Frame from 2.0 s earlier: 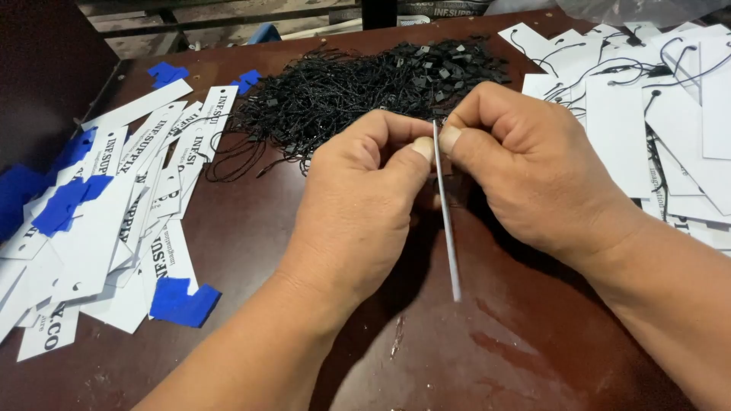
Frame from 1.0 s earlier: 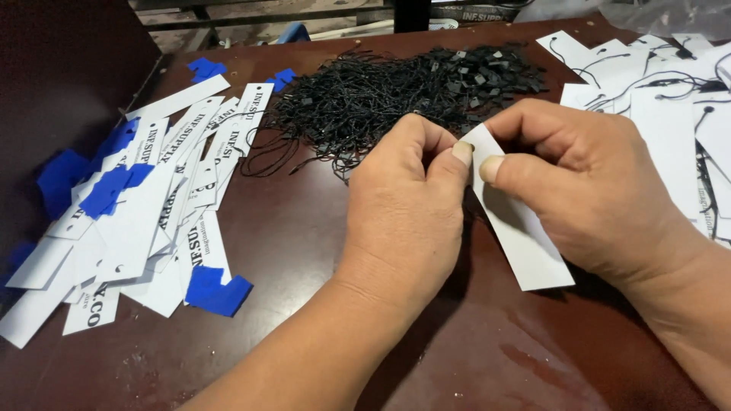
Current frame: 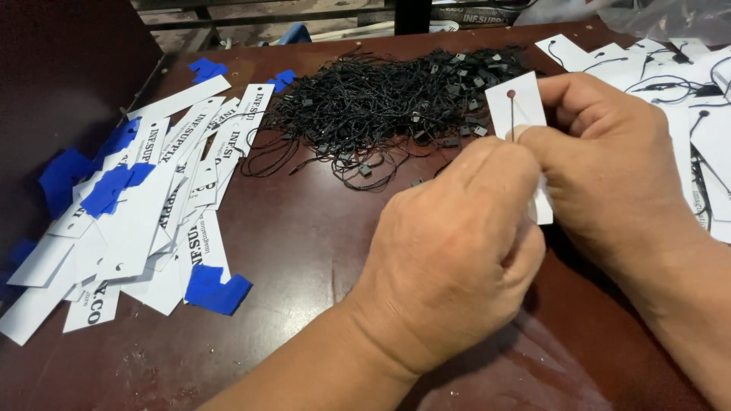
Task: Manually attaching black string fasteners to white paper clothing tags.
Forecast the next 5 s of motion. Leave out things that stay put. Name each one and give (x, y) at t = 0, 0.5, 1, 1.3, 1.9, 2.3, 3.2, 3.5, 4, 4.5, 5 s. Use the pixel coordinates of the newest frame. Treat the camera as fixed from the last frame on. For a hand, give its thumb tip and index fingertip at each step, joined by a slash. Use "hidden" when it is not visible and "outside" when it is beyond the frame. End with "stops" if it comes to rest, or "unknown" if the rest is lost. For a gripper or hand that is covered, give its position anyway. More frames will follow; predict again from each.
white paper tag: (523, 143) (561, 116) (592, 102) (592, 98) (597, 91) (607, 93) (706, 130) outside stops
black string fastener: (513, 123) (540, 94) (566, 90) (569, 86) (578, 81) (599, 41) (684, 79) (717, 94) stops
left hand: (513, 215)/(509, 212) (474, 162)/(466, 150) (459, 182)/(452, 196) (458, 182)/(453, 198) (458, 184)/(452, 197) (444, 167)/(462, 176) (439, 166)/(446, 149) (441, 169)/(447, 152) (447, 175)/(454, 165) (447, 177)/(459, 176) (452, 176)/(460, 170)
right hand: (521, 149)/(503, 115) (558, 95)/(571, 67) (589, 93)/(621, 46) (605, 64)/(624, 36) (610, 65)/(644, 7) (612, 63)/(627, 38) (613, 80)/(611, 52) (529, 122)/(513, 115) (513, 151)/(492, 139) (490, 144)/(485, 140) (511, 131)/(512, 147)

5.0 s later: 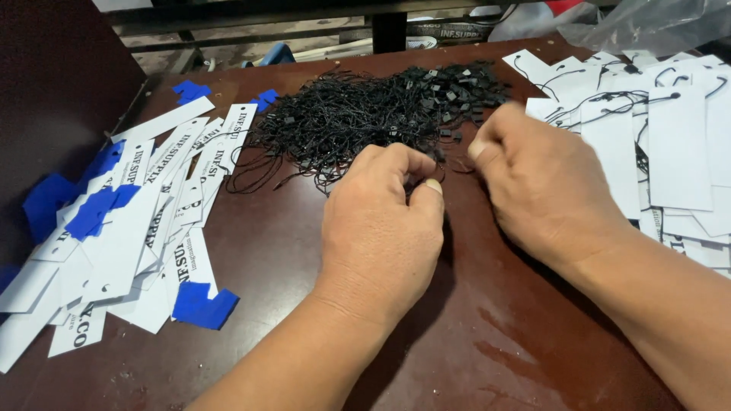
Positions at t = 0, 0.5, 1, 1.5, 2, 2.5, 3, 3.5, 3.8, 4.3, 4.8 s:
black string fastener: (457, 166) (451, 156) (453, 164) (456, 147) (470, 141) (481, 132) (477, 129) (438, 167) (448, 163) (459, 148) (452, 155)
left hand: (425, 186)/(433, 180) (442, 197)/(448, 137) (434, 174)/(429, 185) (418, 165)/(430, 162) (420, 169)/(428, 160) (403, 172)/(415, 164) (391, 160)/(396, 162) (425, 169)/(433, 168) (426, 171)/(432, 166) (414, 174)/(421, 177) (401, 171)/(419, 165)
right hand: (479, 142)/(481, 156) (467, 153)/(455, 152) (478, 139)/(474, 151) (500, 132)/(488, 143) (522, 114)/(526, 106) (555, 106)/(553, 95) (554, 103)/(561, 88) (445, 191)/(429, 160) (468, 154)/(460, 166) (505, 121)/(489, 133) (504, 145)/(480, 131)

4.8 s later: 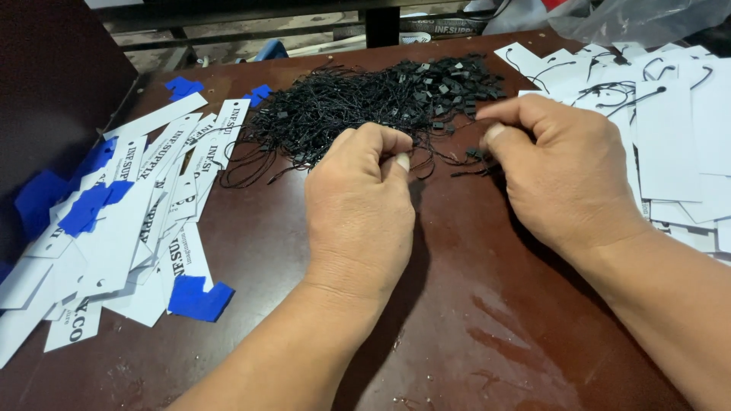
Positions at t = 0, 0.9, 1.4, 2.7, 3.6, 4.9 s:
white paper tag printed INF.SUPPLY.CO: (117, 237) (117, 237) (117, 237) (128, 215) (396, 125) (450, 154)
black string fastener: (445, 146) (435, 167) (434, 165) (440, 154) (443, 153) (467, 138)
left hand: (395, 162)/(412, 155) (422, 166)/(426, 128) (421, 167)/(434, 143) (146, 218)/(102, 218) (357, 128)/(367, 116) (405, 192)/(444, 145)
right hand: (497, 136)/(472, 122) (442, 170)/(439, 172) (432, 176)/(440, 184) (454, 161)/(455, 173) (458, 158)/(459, 168) (473, 135)/(470, 144)

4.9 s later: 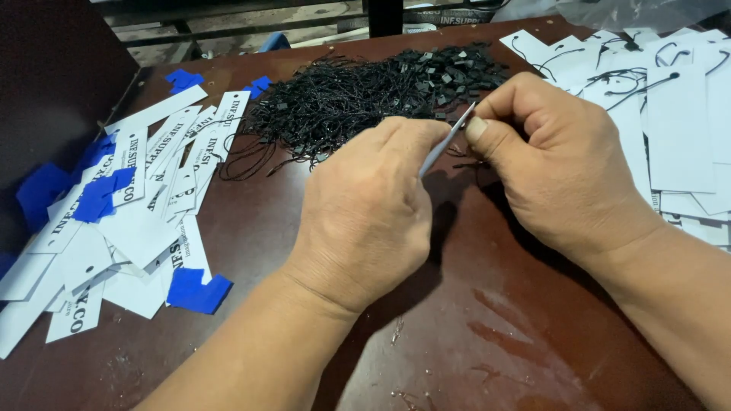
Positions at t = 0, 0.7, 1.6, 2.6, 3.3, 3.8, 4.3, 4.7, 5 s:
white paper tag printed INF.SUPPLY.CO: (445, 142) (440, 161) (416, 199) (403, 209) (389, 214) (393, 212) (490, 195) (485, 211) (467, 212)
black string fastener: (468, 128) (461, 135) (459, 146) (441, 155) (431, 155) (430, 155) hidden hidden hidden
left hand: (404, 184)/(443, 135) (438, 196)/(464, 146) (439, 200)/(464, 127) (432, 163)/(447, 153) (421, 143)/(436, 145) (427, 156)/(431, 150) (427, 161)/(420, 174) (422, 160)/(415, 173) (414, 152)/(409, 167)
right hand: (475, 124)/(471, 134) (470, 130)/(471, 143) (468, 126)/(470, 139) (453, 149)/(452, 151) (436, 147)/(446, 156) (443, 153)/(442, 158) (461, 130)/(440, 172) (457, 175)/(436, 171) (441, 199)/(428, 164)

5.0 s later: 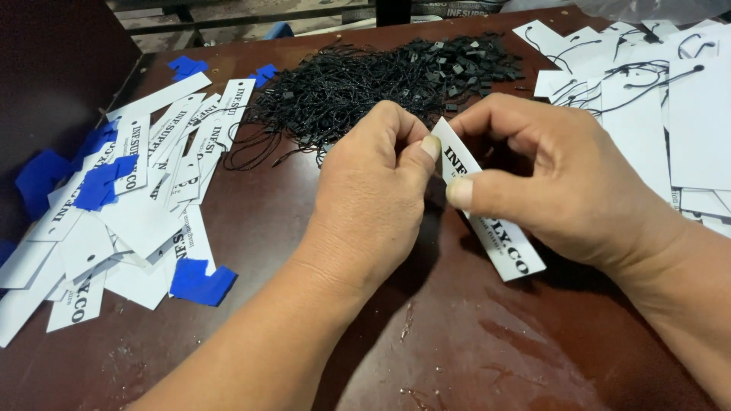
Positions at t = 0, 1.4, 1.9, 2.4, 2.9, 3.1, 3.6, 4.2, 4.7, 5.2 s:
white paper tag printed INF.SUPPLY.CO: (488, 205) (483, 174) (516, 131) (540, 119) (532, 112) (527, 111) (612, 98) (698, 126) (694, 118) (694, 118)
black string fastener: hidden (446, 135) (464, 95) (482, 93) (525, 66) (545, 71) (581, 59) (663, 76) (655, 77) (655, 77)
left hand: (427, 143)/(422, 158) (443, 162)/(439, 159) (391, 137)/(387, 167) (382, 134)/(381, 162) (391, 145)/(401, 150) (390, 149)/(402, 156) (390, 149)/(402, 159) (392, 151)/(399, 161) (364, 144)/(375, 123) (408, 164)/(414, 154)
right hand: (454, 192)/(442, 156) (489, 162)/(450, 132) (524, 119)/(505, 88) (546, 111)/(539, 64) (537, 95)/(576, 16) (541, 88)/(541, 54) (631, 75)/outside (720, 53)/outside (442, 127)/(426, 118) (535, 141)/(518, 142)

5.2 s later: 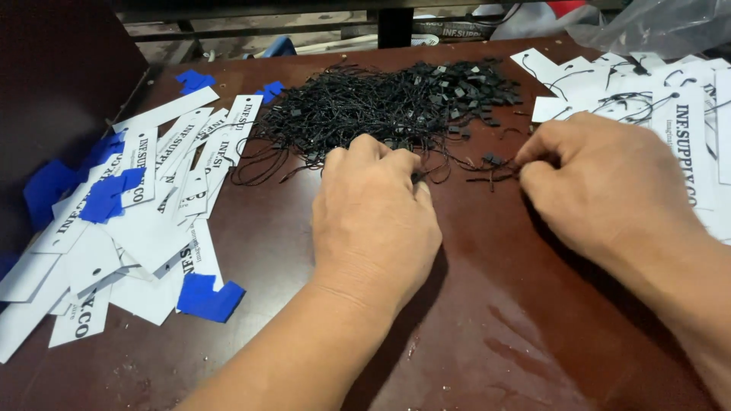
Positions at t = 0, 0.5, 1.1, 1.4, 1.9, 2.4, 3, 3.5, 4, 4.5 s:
black string fastener: (498, 169) (483, 167) (445, 139) (442, 169) (432, 149) (416, 163) (448, 152) (482, 149) (474, 145) (458, 142)
left hand: (415, 183)/(420, 173) (406, 179)/(408, 167) (436, 179)/(438, 116) (449, 182)/(434, 184) (392, 137)/(400, 150) (413, 154)/(424, 143) (400, 151)/(417, 145) (417, 164)/(417, 166) (390, 152)/(400, 153) (358, 127)/(362, 138)
right hand: (535, 165)/(518, 164) (492, 155)/(503, 165) (460, 129)/(456, 116) (459, 170)/(448, 160) (496, 187)/(466, 186) (419, 180)/(407, 169) (497, 151)/(495, 153) (544, 136)/(546, 131) (557, 137)/(558, 129) (562, 131)/(560, 130)

